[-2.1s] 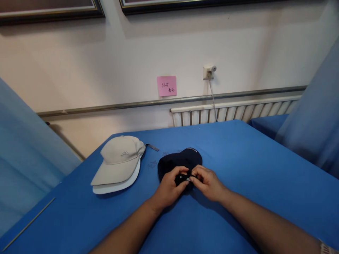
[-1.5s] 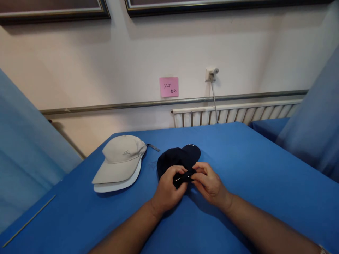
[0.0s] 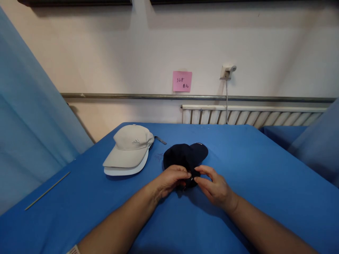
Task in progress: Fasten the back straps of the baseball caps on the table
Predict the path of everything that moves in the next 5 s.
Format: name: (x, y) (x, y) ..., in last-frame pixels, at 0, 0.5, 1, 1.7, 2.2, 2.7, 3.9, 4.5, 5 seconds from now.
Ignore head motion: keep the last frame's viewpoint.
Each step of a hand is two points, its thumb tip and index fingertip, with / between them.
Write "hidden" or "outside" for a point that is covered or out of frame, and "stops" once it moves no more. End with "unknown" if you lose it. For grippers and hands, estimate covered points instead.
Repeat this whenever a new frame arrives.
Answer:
left hand: (192, 176)/(187, 178) (194, 169)/(189, 172) (197, 177)/(193, 170) (194, 177)/(197, 178) (198, 180)/(197, 175) (198, 177)/(195, 171) (193, 170)/(192, 168) (195, 174)/(192, 173) (188, 163)/(185, 164)
right hand: (201, 183)/(192, 180) (204, 178)/(196, 174) (206, 176)/(199, 172) (199, 172)/(201, 175) (199, 174)/(200, 174) (201, 175)/(201, 174) (202, 173)/(199, 172) (203, 176)/(199, 175) (204, 178)/(200, 173)

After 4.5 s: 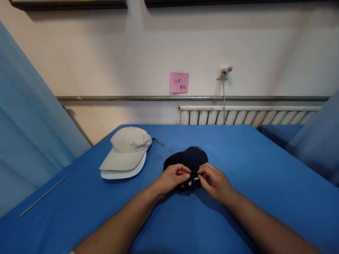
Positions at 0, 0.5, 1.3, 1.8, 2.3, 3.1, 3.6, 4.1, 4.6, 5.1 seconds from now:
dark navy baseball cap: (186, 161) (187, 162) (187, 161) (184, 158) (183, 159) (188, 161) (189, 167) (189, 168) (190, 170) (189, 173)
left hand: (193, 176)/(191, 174) (186, 165)/(183, 166) (188, 171)/(188, 168) (184, 177)/(188, 178) (183, 177)/(189, 177) (189, 186)/(193, 183) (180, 179)/(183, 176) (183, 178)/(183, 174) (184, 167)/(181, 167) (178, 161)/(179, 158)
right hand: (201, 177)/(197, 176) (202, 179)/(198, 175) (196, 181)/(198, 180) (201, 179)/(199, 177) (200, 179)/(196, 173) (209, 182)/(202, 179) (201, 187)/(198, 186) (197, 186)/(197, 188) (200, 174)/(197, 169) (207, 165)/(206, 169)

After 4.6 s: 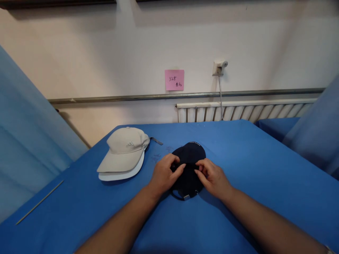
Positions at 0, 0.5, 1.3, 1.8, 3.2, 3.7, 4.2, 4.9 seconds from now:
dark navy baseball cap: (189, 168) (188, 171) (190, 173) (186, 174) (185, 172) (188, 174) (186, 177) (181, 178)
left hand: (183, 165)/(180, 165) (176, 160)/(177, 156) (182, 171)/(185, 167) (173, 159)/(175, 159) (174, 160)/(175, 157) (176, 161)/(177, 159) (172, 159)/(176, 159) (164, 159)/(165, 161)
right hand: (198, 172)/(195, 167) (205, 162)/(204, 166) (204, 162)/(204, 169) (202, 169)/(202, 171) (190, 190)/(194, 187) (201, 186)/(201, 191) (202, 175)/(199, 174) (205, 177)/(202, 177)

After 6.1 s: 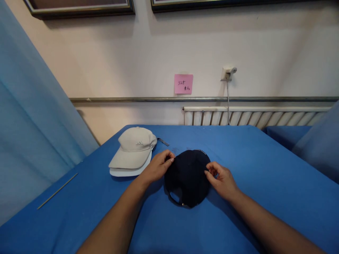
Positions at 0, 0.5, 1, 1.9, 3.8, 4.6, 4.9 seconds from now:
dark navy baseball cap: (188, 177) (188, 181) (186, 179) (194, 164) (254, 133) stops
left hand: (173, 158)/(174, 161) (182, 165)/(182, 157) (181, 162)/(181, 161) (184, 142)/(184, 142) (185, 167)/(187, 168) (124, 168)/(117, 168) (122, 159)/(111, 161)
right hand: (207, 172)/(207, 171) (206, 173)/(207, 177) (213, 157)/(213, 155) (218, 157)/(220, 161) (253, 151)/(257, 150) (197, 178)/(195, 174) (196, 180)/(195, 177)

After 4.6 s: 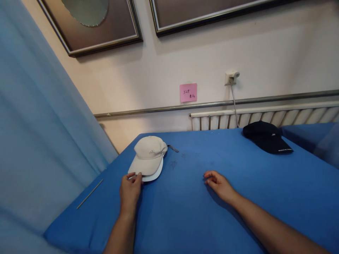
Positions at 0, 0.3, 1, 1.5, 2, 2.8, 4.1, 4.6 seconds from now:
beige baseball cap: (148, 155) (148, 151) (202, 170) (206, 163) (206, 162) (201, 160) stops
left hand: (142, 172)/(136, 173) (140, 165)/(131, 166) (184, 148)/(181, 147) (187, 149)/(186, 146) (195, 160)/(197, 155) (203, 179)/(205, 178) (206, 179)/(209, 181) (203, 170)/(203, 170)
right hand: (207, 181)/(205, 178) (207, 184)/(205, 180) (243, 154)/(242, 155) (227, 163)/(226, 160) (222, 169)/(221, 168) (216, 176)/(216, 177) (216, 188)/(215, 179) (217, 177)/(216, 178)

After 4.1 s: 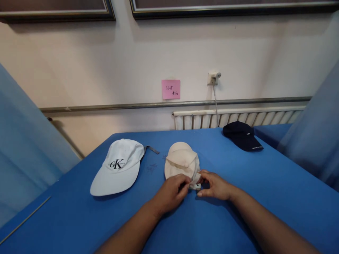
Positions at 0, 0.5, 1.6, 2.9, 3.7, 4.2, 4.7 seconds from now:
left hand: (188, 187)/(191, 188) (184, 177)/(184, 177) (182, 174)/(183, 174) (172, 165)/(171, 163) (190, 180)/(188, 182) (188, 181)/(188, 183) (189, 183)/(189, 185)
right hand: (198, 196)/(197, 185) (200, 183)/(198, 184) (198, 184)/(197, 180) (199, 175)/(198, 172) (196, 183)/(196, 180) stops

